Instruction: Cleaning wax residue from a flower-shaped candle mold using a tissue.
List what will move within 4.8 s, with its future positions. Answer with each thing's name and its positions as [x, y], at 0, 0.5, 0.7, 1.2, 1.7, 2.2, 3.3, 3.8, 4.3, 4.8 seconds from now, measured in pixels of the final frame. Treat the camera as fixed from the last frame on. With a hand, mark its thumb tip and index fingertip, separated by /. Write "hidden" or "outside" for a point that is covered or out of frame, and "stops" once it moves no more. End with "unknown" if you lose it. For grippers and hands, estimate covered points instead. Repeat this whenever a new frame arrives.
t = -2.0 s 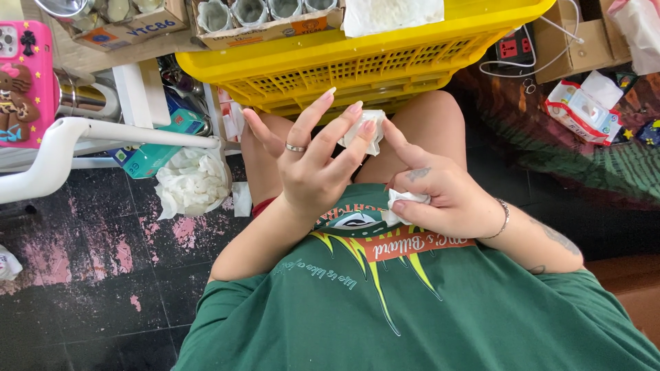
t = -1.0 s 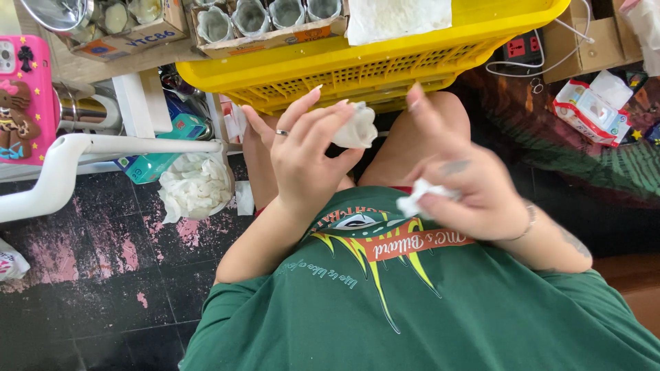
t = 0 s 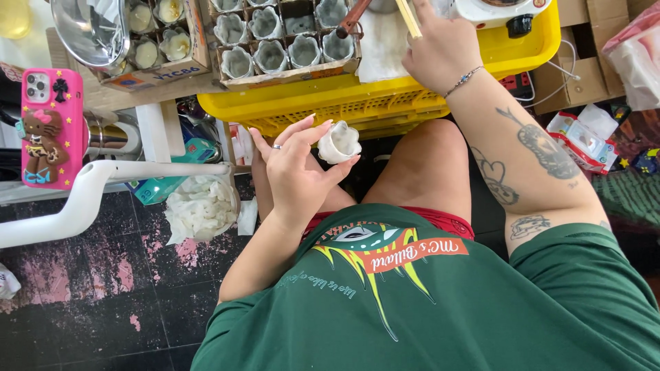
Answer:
white flower-shaped candle mold: [338, 143] [342, 145] [340, 146] [351, 147] [348, 146] [345, 145] [347, 146] [368, 149] [387, 176] [390, 174]
crumpled white tissue: [414, 76] [411, 33] [412, 41] [391, 46] [364, 49] [363, 50] [399, 45] [438, 101] [445, 205] [439, 224]
left hand: [353, 158]/[330, 131] [356, 160]/[334, 135] [353, 159]/[330, 135] [362, 163]/[344, 135] [358, 163]/[338, 135] [357, 161]/[337, 133] [359, 161]/[339, 132] [372, 177]/[361, 123] [363, 189]/[374, 165] [371, 174]/[379, 158]
right hand: [413, 46]/[420, 43] [415, 36]/[424, 37] [411, 47]/[420, 46] [419, 15]/outside [368, 30]/[362, 34] [365, 25]/[367, 38] [401, 49]/[415, 46] [462, 80]/[444, 72] [463, 173]/[459, 206] [436, 217]/[451, 225]

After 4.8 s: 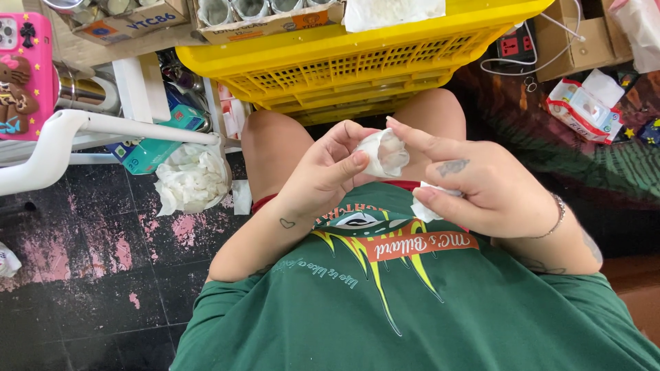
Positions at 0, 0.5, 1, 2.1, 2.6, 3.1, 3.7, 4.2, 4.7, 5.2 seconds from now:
white flower-shaped candle mold: [382, 154] [379, 146] [366, 140] [346, 129] [342, 129] [352, 134] [376, 149] [379, 151] [380, 146] [372, 146]
crumpled white tissue: [429, 203] [414, 201] [485, 156] hidden [421, 16] [468, 108] [431, 169] [430, 177] [425, 175] [496, 137]
left hand: [362, 153]/[371, 138] [362, 149]/[368, 131] [345, 148]/[349, 128] [321, 126]/[333, 117] [316, 128]/[329, 115] [324, 130]/[347, 114] [351, 137]/[374, 128] [353, 134]/[374, 136] [356, 129]/[375, 133] [342, 135]/[366, 130]
right hand: [426, 195]/[442, 204] [404, 201]/[429, 204] [506, 125]/[489, 152] [412, 20]/[425, 20] [419, 21]/[434, 21] [490, 73]/[478, 102] [435, 152]/[445, 174] [423, 181]/[443, 181] [421, 178]/[432, 173] [516, 106]/[513, 143]

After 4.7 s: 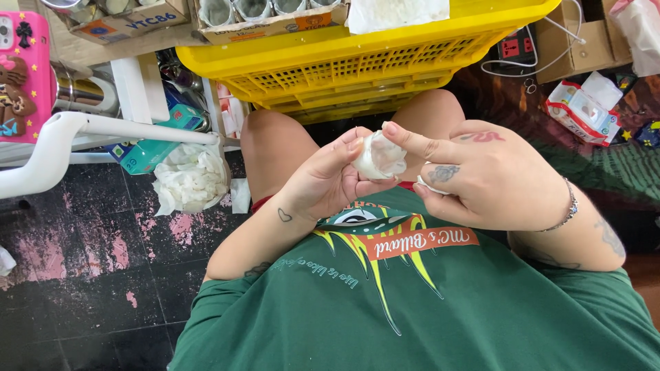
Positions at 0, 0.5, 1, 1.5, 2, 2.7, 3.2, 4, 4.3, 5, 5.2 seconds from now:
white flower-shaped candle mold: [381, 156] [373, 156] [340, 155] [339, 151] [343, 150] [377, 162] [372, 145] [367, 135] [353, 135] stops
crumpled white tissue: [427, 187] [500, 149] [414, 20] [420, 30] [428, 41] [443, 167] [412, 173] [437, 180] [477, 51] [454, 60] [448, 62]
left hand: [356, 139]/[376, 143] [342, 145]/[366, 139] [311, 150]/[336, 140] [309, 146]/[334, 137] [314, 144]/[339, 134] [354, 140]/[377, 145] [350, 132]/[365, 135] [344, 127]/[365, 125] [326, 129]/[353, 122] [324, 124]/[348, 120] [324, 123]/[349, 118]
right hand: [423, 190]/[434, 185] [521, 119]/[518, 155] outside/[422, 16] [399, 12]/[414, 15] [428, 23]/[437, 36] [443, 141]/[449, 169] [407, 167]/[421, 176] [436, 175]/[443, 190] [505, 11]/[494, 21] [394, 15]/[408, 17] [396, 21]/[410, 24]

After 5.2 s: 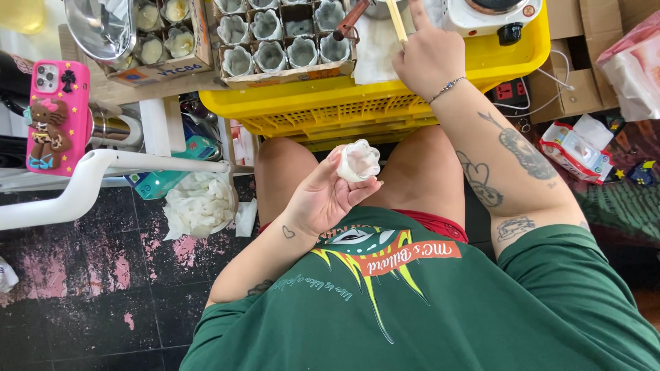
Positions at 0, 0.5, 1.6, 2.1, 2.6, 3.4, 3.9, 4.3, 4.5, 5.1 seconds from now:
white flower-shaped candle mold: [359, 162] [358, 150] [372, 159] [380, 168] [349, 157] [349, 149] [372, 150] [384, 158] [373, 159] [372, 155]
crumpled white tissue: [454, 98] [441, 102] [408, 238] [439, 238] [446, 56] [445, 89] [443, 117] [416, 152] [397, 149] [411, 161]
left hand: [333, 153]/[358, 148] [332, 143]/[358, 140] [388, 184]/[350, 150] [391, 189]/[366, 162] [364, 178]/[330, 149] [360, 173]/[328, 137] [373, 181]/[362, 127] [382, 174]/[370, 144] [380, 167]/[372, 158] [386, 179]/[338, 116]
right hand: [403, 53]/[416, 55] [455, 67]/[432, 65] [407, 246]/[432, 244] [442, 231]/[451, 243] [470, 24]/[446, 26] [413, 44]/[425, 55] [473, 107]/[455, 102] [432, 143]/[405, 133] [422, 162]/[398, 143] [417, 178]/[403, 142]

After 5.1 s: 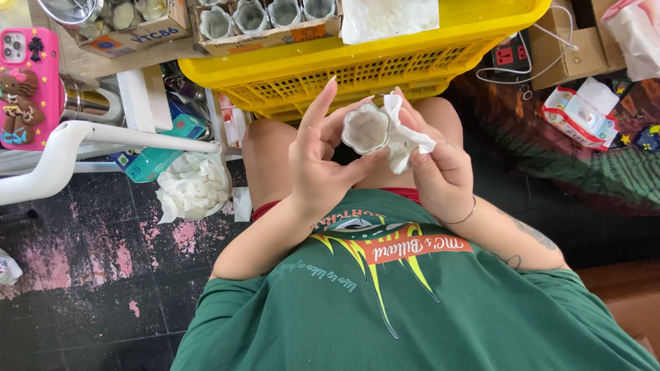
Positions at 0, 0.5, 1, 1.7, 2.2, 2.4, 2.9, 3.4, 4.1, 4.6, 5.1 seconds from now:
white flower-shaped candle mold: [365, 129] [361, 124] [359, 123] [348, 112] [329, 124] [321, 122] [319, 115] [369, 119] [385, 120] [392, 133] [368, 119]
crumpled white tissue: [405, 134] [389, 190] [372, 191] [446, 181] [409, 37] [412, 47] [421, 74] [433, 109] [400, 113] [410, 126] [415, 118]
left hand: [380, 155]/[329, 88] [372, 156]/[325, 82] [363, 131]/[336, 96] [356, 128]/[323, 87] [339, 135]/[306, 99] [335, 133]/[295, 97] [335, 130]/[294, 89] [383, 146]/[366, 91] [383, 139]/[373, 97] [393, 152]/[386, 111] [384, 146]/[358, 94]
right hand: [411, 152]/[397, 115] [413, 191]/[399, 192] [384, 194]/[382, 198] [468, 155]/[445, 184] [418, 22]/[412, 30] [397, 21]/[406, 26] [407, 28]/[421, 34] [469, 95]/[445, 84] [407, 138]/[395, 94] [427, 133]/[395, 91] [436, 110]/[411, 92]

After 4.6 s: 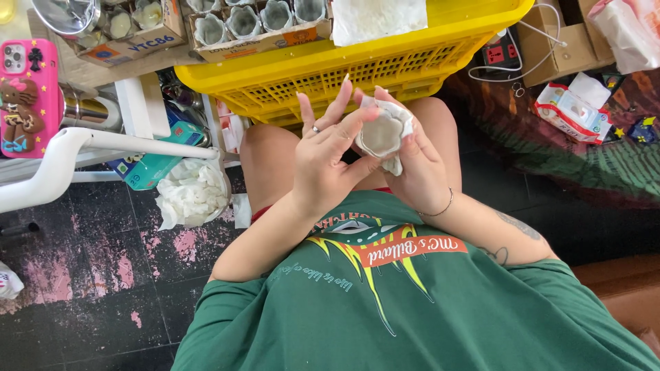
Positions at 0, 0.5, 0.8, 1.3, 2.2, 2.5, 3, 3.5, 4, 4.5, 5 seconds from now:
white flower-shaped candle mold: [379, 133] [355, 120] [379, 135] [376, 126] [375, 135] [376, 140] [372, 137] [374, 144] [373, 128] [378, 142] [380, 146]
left hand: [382, 152]/[372, 112] [371, 146]/[344, 95] [387, 155]/[371, 111] [392, 148]/[359, 98] [385, 151]/[369, 115] [380, 150]/[373, 117] [375, 150]/[372, 114] [367, 158]/[383, 124] [390, 150]/[372, 104] [380, 149]/[376, 117] [380, 156]/[379, 125]
right hand: [413, 132]/[382, 92] [423, 110]/[398, 92] [406, 107]/[366, 107] [413, 114]/[390, 100] [396, 108]/[373, 113] [393, 119]/[381, 114] [396, 136]/[375, 111] [411, 111]/[366, 107] [407, 115]/[392, 110] [389, 124]/[392, 109] [395, 174]/[385, 122]

